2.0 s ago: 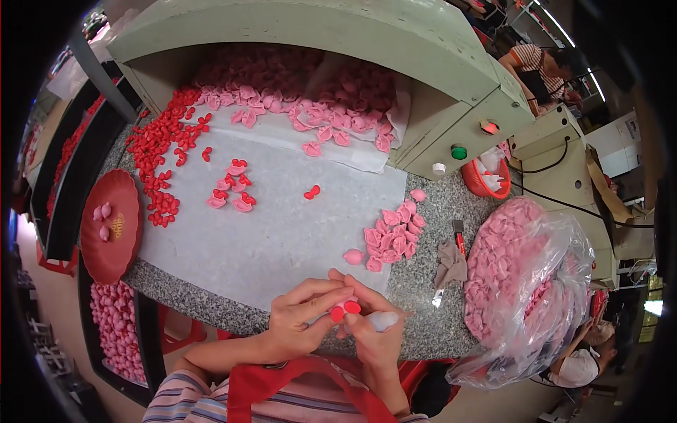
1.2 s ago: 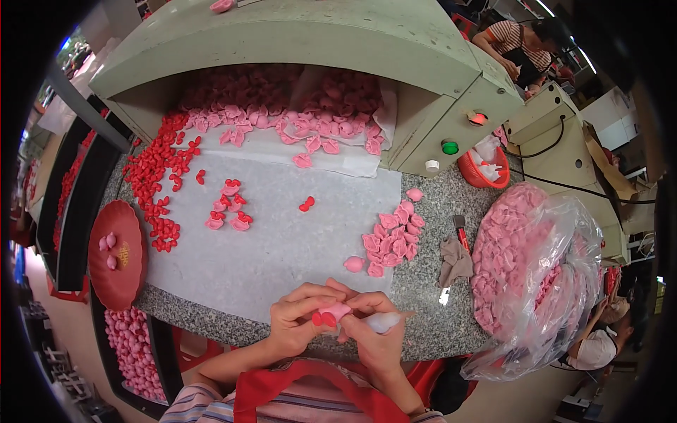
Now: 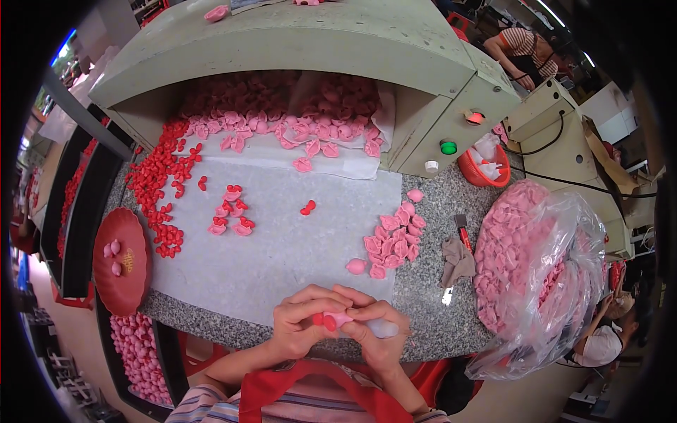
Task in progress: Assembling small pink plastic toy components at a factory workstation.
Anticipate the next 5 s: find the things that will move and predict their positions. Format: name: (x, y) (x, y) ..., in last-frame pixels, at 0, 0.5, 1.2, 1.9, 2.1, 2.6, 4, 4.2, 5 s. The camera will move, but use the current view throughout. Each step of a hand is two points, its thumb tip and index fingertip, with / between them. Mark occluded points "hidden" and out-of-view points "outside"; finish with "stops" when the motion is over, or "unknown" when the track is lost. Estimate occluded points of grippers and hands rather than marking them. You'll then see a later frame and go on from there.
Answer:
translucent glue squeeze bottle: (382, 328) (387, 329) (391, 328) (377, 331) (378, 332) (384, 336) (395, 316) (386, 328) (392, 317)
pink toy body with red feet: (332, 319) (337, 321) (341, 322) (336, 305) (335, 306) (337, 317) (358, 308) (358, 310) (357, 295)
left hand: (341, 331)/(343, 308) (347, 337)/(347, 309) (351, 337)/(353, 309) (332, 319)/(345, 294) (332, 321)/(342, 294) (341, 331)/(346, 305) (368, 318)/(371, 293) (366, 319)/(369, 293) (359, 309)/(361, 277)
right hand: (342, 327)/(349, 317) (344, 329)/(353, 317) (351, 326)/(360, 316) (338, 318)/(347, 303) (339, 318)/(348, 305) (343, 327)/(351, 317) (379, 317)/(379, 296) (347, 335)/(366, 284) (354, 318)/(368, 274)

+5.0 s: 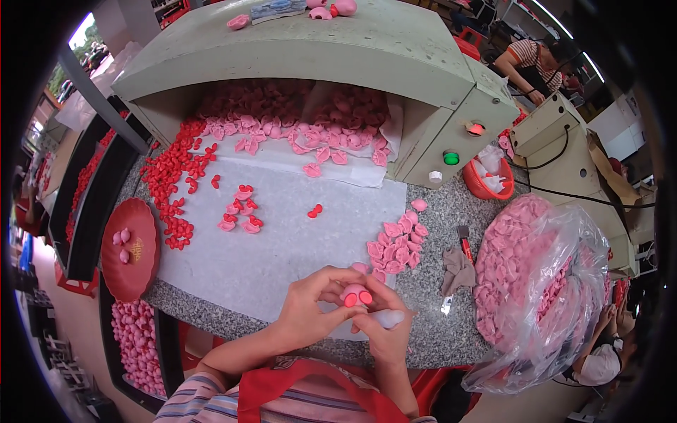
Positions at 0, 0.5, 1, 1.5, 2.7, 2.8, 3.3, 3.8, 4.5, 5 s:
translucent glue squeeze bottle: (388, 318) (396, 314) (391, 327) (388, 327) (391, 309) (390, 309) (386, 313) (380, 318) (376, 316) (348, 291)
pink toy body with red feet: (355, 295) (364, 301) (364, 305) (363, 308) (353, 297) (353, 296) (350, 298) (338, 299) (334, 301) (133, 240)
left hand: (356, 309)/(360, 277) (346, 306)/(360, 292) (349, 310)/(361, 298) (349, 308)/(358, 300) (341, 293)/(356, 280) (343, 294)/(357, 282) (342, 295)/(356, 282) (339, 319)/(348, 277) (336, 317)/(346, 283) (137, 238)/(126, 230)
right hand: (351, 317)/(368, 275) (373, 312)/(374, 288) (356, 316)/(363, 286) (354, 314)/(361, 288) (357, 306)/(360, 278) (358, 306)/(358, 277) (352, 307)/(355, 280) (343, 308)/(346, 292) (343, 306)/(341, 300) (323, 288)/(326, 273)

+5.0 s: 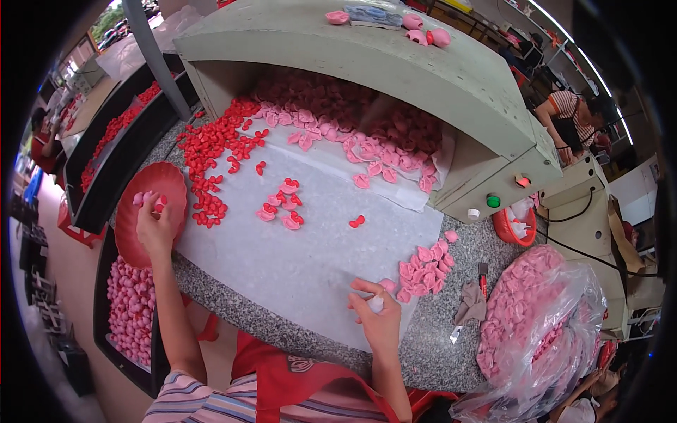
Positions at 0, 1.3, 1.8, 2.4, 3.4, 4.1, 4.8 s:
translucent glue squeeze bottle: (376, 304) (358, 265) (386, 305) (430, 341) (409, 354) (409, 356) (411, 360)
pink half shell with red feet: (293, 221) (293, 221) (353, 279) (389, 290) hidden (392, 301) (390, 301)
left hand: (165, 203)/(154, 192) (293, 229)/(281, 215) (354, 292)/(353, 260) (372, 277)/(394, 271) unknown
right hand: (353, 297)/(357, 282) (341, 260)/(349, 247) (361, 294)/(367, 272) (419, 340)/(441, 322) (392, 344)/(411, 334) (397, 349)/(412, 337) (394, 347)/(416, 338)

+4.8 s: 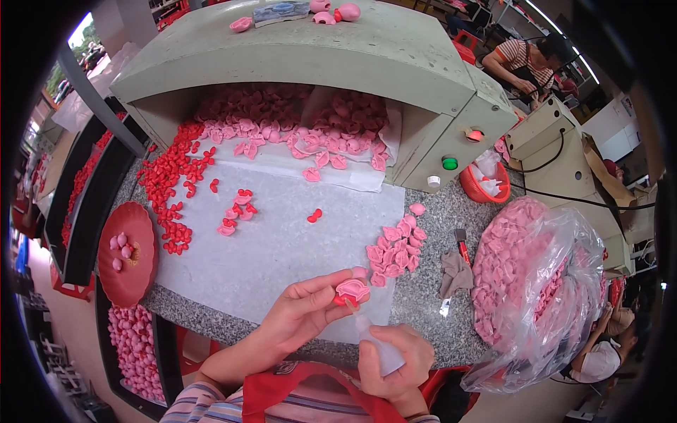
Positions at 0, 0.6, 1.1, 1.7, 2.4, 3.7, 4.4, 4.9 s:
translucent glue squeeze bottle: (382, 350) (387, 346) (394, 345) (398, 341) (398, 339) (380, 351) stops
pink half shell with red feet: (350, 292) hidden hidden (340, 288) (339, 286) (339, 284) (343, 289) (344, 290)
right hand: (364, 339)/(381, 327) (368, 335)/(386, 324) (375, 333)/(392, 323) (383, 330)/(395, 319) (382, 329)/(395, 316) (362, 342)/(379, 330) (362, 346)/(378, 331) (358, 342)/(374, 328)

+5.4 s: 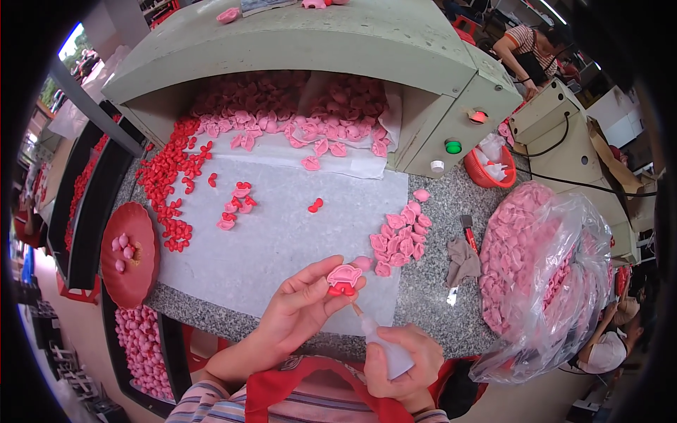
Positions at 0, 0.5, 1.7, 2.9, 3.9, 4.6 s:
translucent glue squeeze bottle: (389, 352) (389, 351) (393, 331) (410, 308) (402, 340) (402, 351)
pink half shell with red feet: (343, 279) (344, 279) (338, 269) (338, 276) (364, 303) (367, 310)
plain pink half shell: (383, 270) (383, 270) (387, 310) (386, 293) (373, 303) (375, 310)
left hand: (325, 281)/(339, 256) (326, 281)/(340, 256) (321, 269)/(334, 253) (321, 273)/(338, 260) (349, 306)/(365, 282) (354, 318)/(370, 295)
right hand: (372, 346)/(385, 331) (370, 343)/(385, 326) (390, 320)/(397, 306) (399, 305)/(409, 306) (366, 317)/(382, 302) (368, 319)/(381, 311)

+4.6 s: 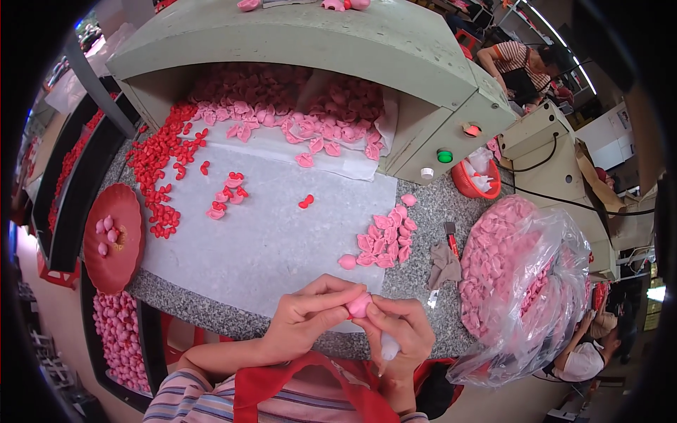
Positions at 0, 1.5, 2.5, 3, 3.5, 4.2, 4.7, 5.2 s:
translucent glue squeeze bottle: (389, 345) (378, 324) (369, 323) (362, 322) (374, 311) (372, 312) (373, 322) (366, 319)
pink half shell with red feet: (355, 305) (347, 300) (339, 291) stops
plain pink half shell: (361, 306) (349, 299) (334, 288) (333, 286) (334, 282) (335, 284) stops
left hand: (344, 312)/(360, 290) (326, 297)/(345, 282) (328, 300)/(346, 276) (331, 296)/(343, 278) (325, 291)/(342, 277) (330, 295)/(344, 286) (332, 301)/(350, 281) (321, 293)/(348, 284)
right hand: (356, 314)/(370, 306) (338, 312)/(359, 291) (340, 305)/(356, 291) (342, 305)/(353, 290) (335, 299)/(363, 291) (329, 309)/(355, 292) (336, 306)/(357, 295) (331, 304)/(352, 295)

